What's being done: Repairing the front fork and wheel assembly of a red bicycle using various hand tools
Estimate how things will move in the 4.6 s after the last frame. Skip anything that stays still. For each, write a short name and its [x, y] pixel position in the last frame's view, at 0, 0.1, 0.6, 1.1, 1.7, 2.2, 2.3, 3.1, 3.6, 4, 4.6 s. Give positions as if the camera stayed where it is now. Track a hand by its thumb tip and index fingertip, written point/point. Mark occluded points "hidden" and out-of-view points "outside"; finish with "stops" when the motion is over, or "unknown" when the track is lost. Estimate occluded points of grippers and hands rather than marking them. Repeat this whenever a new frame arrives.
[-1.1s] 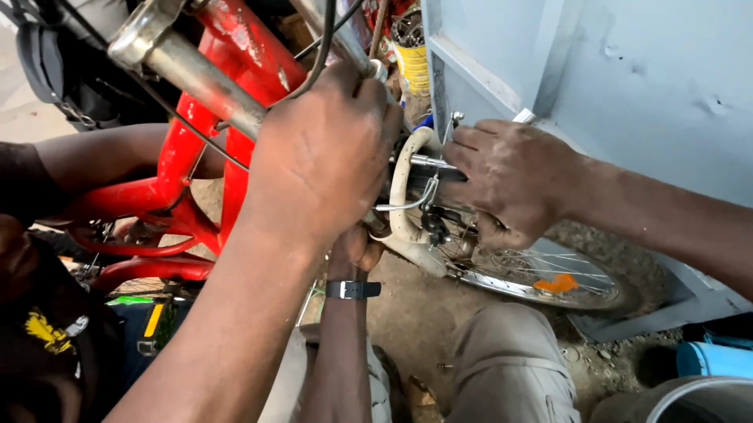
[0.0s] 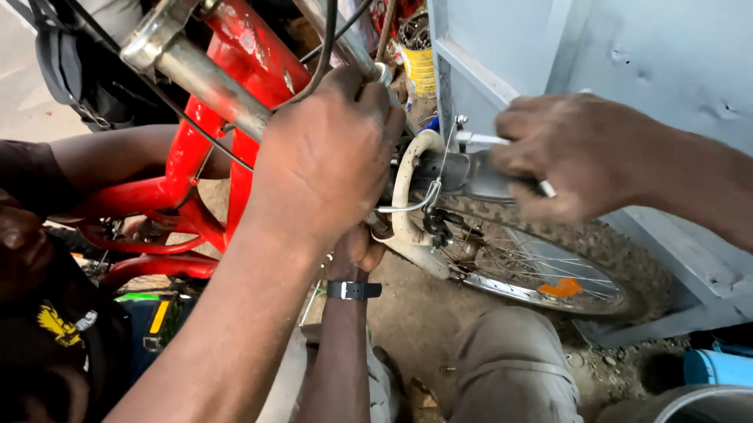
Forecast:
silver L-shaped socket wrench: [508, 146] [521, 136] [548, 147] [531, 154] [541, 155] [559, 145] [559, 145] [576, 133] [572, 153] [538, 168] [594, 271]
left hand: [372, 134]/[374, 139] [368, 131]/[371, 138] [383, 136]/[381, 137] [391, 134]/[389, 134] [403, 106]/[398, 119] [347, 177]/[400, 171] [348, 206]/[376, 181] [377, 222]/[377, 211] [397, 240]/[385, 249] [387, 253]/[361, 229] [370, 279]/[340, 250]
right hand: [515, 193]/[531, 183] [520, 185]/[525, 166] [539, 182]/[532, 177] [544, 180]/[534, 185] [556, 180]/[539, 186] [585, 168]/[547, 182] [570, 179]/[552, 192] [575, 172]/[556, 143] [561, 176]/[548, 143] [546, 187]/[533, 165] [550, 282]/[543, 262]

